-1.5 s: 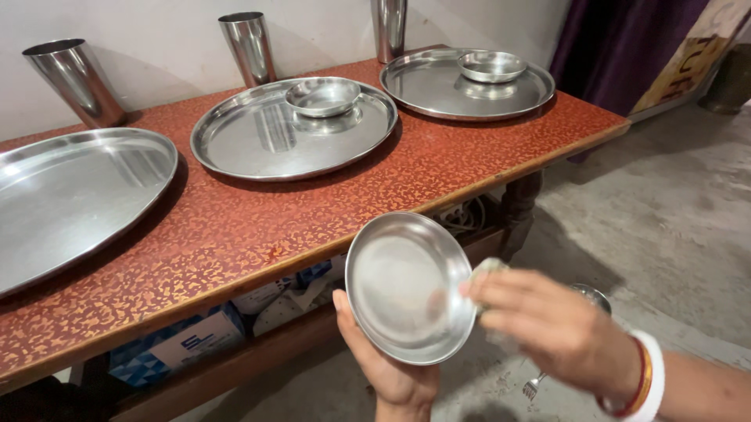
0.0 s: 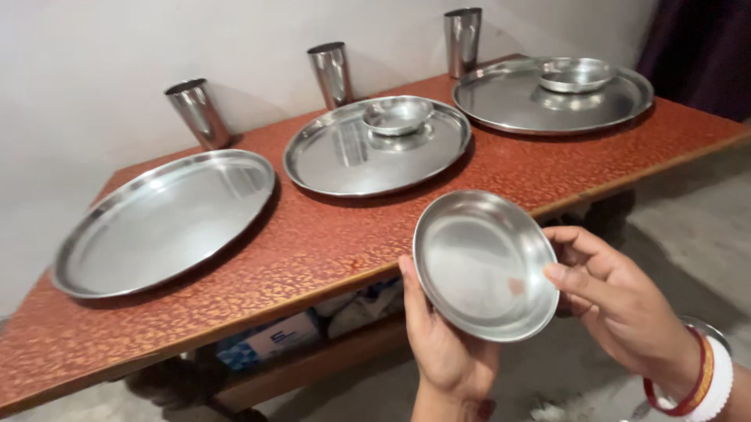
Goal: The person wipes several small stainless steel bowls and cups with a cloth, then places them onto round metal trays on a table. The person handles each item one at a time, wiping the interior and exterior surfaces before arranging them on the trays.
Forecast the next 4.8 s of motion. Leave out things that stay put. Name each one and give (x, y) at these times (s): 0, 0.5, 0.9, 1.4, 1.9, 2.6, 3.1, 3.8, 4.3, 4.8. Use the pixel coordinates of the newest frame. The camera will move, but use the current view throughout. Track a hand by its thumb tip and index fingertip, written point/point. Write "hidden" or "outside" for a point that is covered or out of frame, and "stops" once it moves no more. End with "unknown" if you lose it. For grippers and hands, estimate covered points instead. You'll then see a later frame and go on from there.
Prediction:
shallow steel dish: (485, 265) (398, 156) (287, 140) (170, 124) (171, 146) (193, 169) (194, 179) stops
left hand: (398, 265)/(458, 228) (319, 133)/(373, 132) (231, 130)/(247, 119) (127, 114)/(153, 114) (142, 149)/(154, 153) (172, 179)/(182, 186) (181, 192)/(184, 202) stops
right hand: (554, 264)/(527, 239) (474, 170)/(460, 154) (367, 144)/(365, 130) (244, 117)/(252, 113) (224, 134)/(225, 131) (242, 154)/(238, 147) (242, 161)/(238, 151) (243, 155)/(236, 139) (244, 151)/(238, 137) (245, 149)/(242, 134)

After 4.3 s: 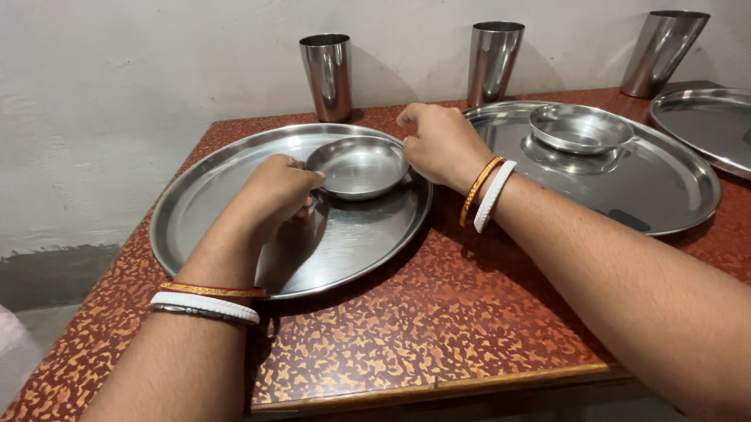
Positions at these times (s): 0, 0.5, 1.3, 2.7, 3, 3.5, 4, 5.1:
left hand: (322, 175)/(318, 188) (320, 173)/(317, 189) (590, 122)/(526, 48) outside outside outside outside outside
right hand: (415, 140)/(405, 119) (422, 138)/(414, 116) (687, 189)/(662, 114) outside outside outside outside outside

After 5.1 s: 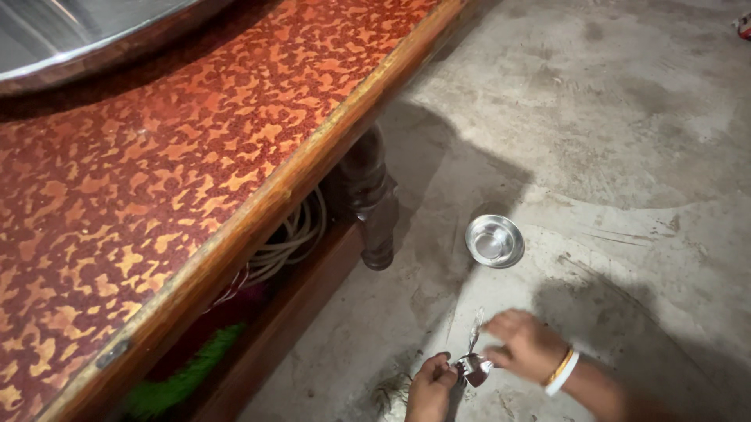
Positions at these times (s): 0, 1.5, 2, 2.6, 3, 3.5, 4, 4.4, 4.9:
pale wiping cloth: (393, 395) hidden hidden (613, 287) hidden hidden outside outside outside
bunch of steel cutlery: (479, 368) (503, 359) (503, 359) hidden hidden hidden hidden hidden hidden
small steel bowl: (494, 240) (381, 391) outside outside hidden outside outside outside outside
left hand: (454, 369)/(449, 358) (331, 385)/(359, 356) outside unknown
right hand: (487, 351)/(482, 327) outside outside/(388, 419) unknown

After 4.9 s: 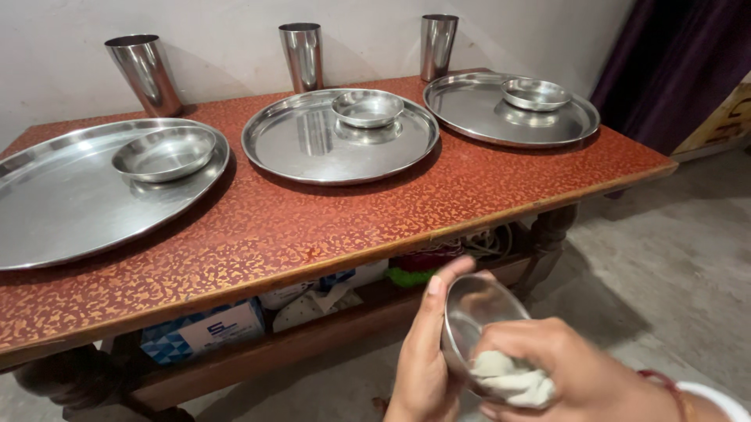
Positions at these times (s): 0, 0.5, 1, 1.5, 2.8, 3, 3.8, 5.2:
pale wiping cloth: (512, 377) (533, 300) (471, 299) (474, 315) (493, 376) (496, 385) (486, 357) (493, 367)
small steel bowl: (485, 333) (477, 306) (473, 345) (536, 338) (486, 335) (478, 334) (455, 339) (469, 331)
left hand: (429, 285)/(474, 273) (412, 303)/(446, 286) (423, 347)/(470, 318) (541, 374)/(517, 397) (448, 308)/(479, 316) (443, 300)/(479, 308) (438, 382)/(416, 287) (419, 314)/(456, 283)
right hand: (484, 412)/(500, 387) (503, 346)/(511, 276) (495, 324)/(465, 278) (526, 271)/(493, 305) (489, 384)/(469, 367) (496, 380)/(477, 347) (486, 356)/(455, 373) (504, 385)/(478, 345)

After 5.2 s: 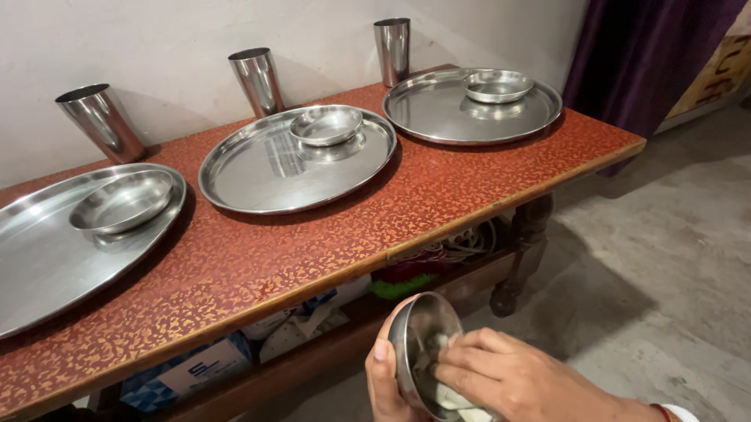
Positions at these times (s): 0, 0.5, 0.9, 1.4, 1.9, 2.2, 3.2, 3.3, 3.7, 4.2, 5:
pale wiping cloth: (458, 393) (469, 349) (502, 362) hidden hidden hidden hidden hidden hidden hidden hidden
small steel bowl: (432, 355) (423, 333) (434, 342) (438, 344) (454, 334) (491, 308) (486, 72) (472, 66) (434, 62) (432, 75) (434, 82)
left hand: (374, 345)/(419, 303) (387, 350)/(401, 304) (420, 361)/(390, 309) (400, 337)/(393, 320) (417, 333)/(407, 315) (450, 307)/(436, 286) (477, 99)/(442, 58) (457, 83)/(432, 51) (424, 75)/(403, 58) (424, 84)/(401, 69) (427, 90)/(404, 77)
right hand: (469, 412)/(442, 370) (496, 363)/(439, 335) (504, 347)/(488, 334) (480, 370)/(487, 359) (506, 353)/(504, 333) (558, 334)/(541, 289) (522, 95)/(518, 56) (504, 85)/(501, 52) (452, 82)/(452, 69) (446, 93)/(453, 72) (454, 98)/(458, 62)

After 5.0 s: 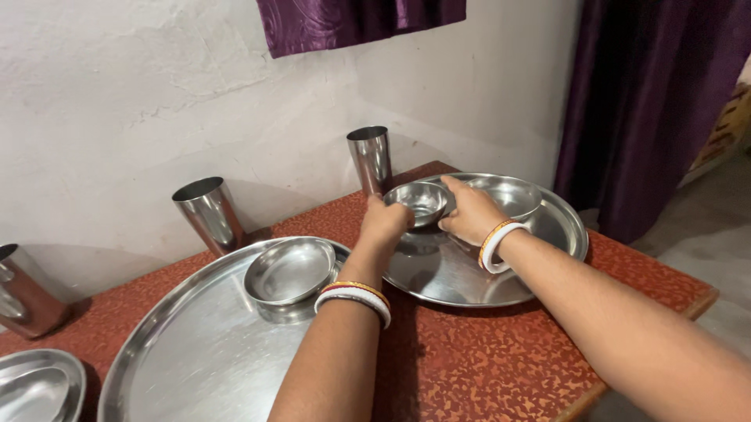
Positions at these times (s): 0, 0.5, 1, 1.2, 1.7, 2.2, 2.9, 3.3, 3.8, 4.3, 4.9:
left hand: (408, 220)/(379, 196) (441, 206)/(390, 165) (536, 217)/(460, 153) (602, 265)/(511, 184) outside outside outside outside outside outside outside
right hand: (443, 224)/(442, 177) (454, 189)/(452, 151) (534, 209)/(536, 141) (622, 270)/(621, 187) outside outside outside outside outside outside outside

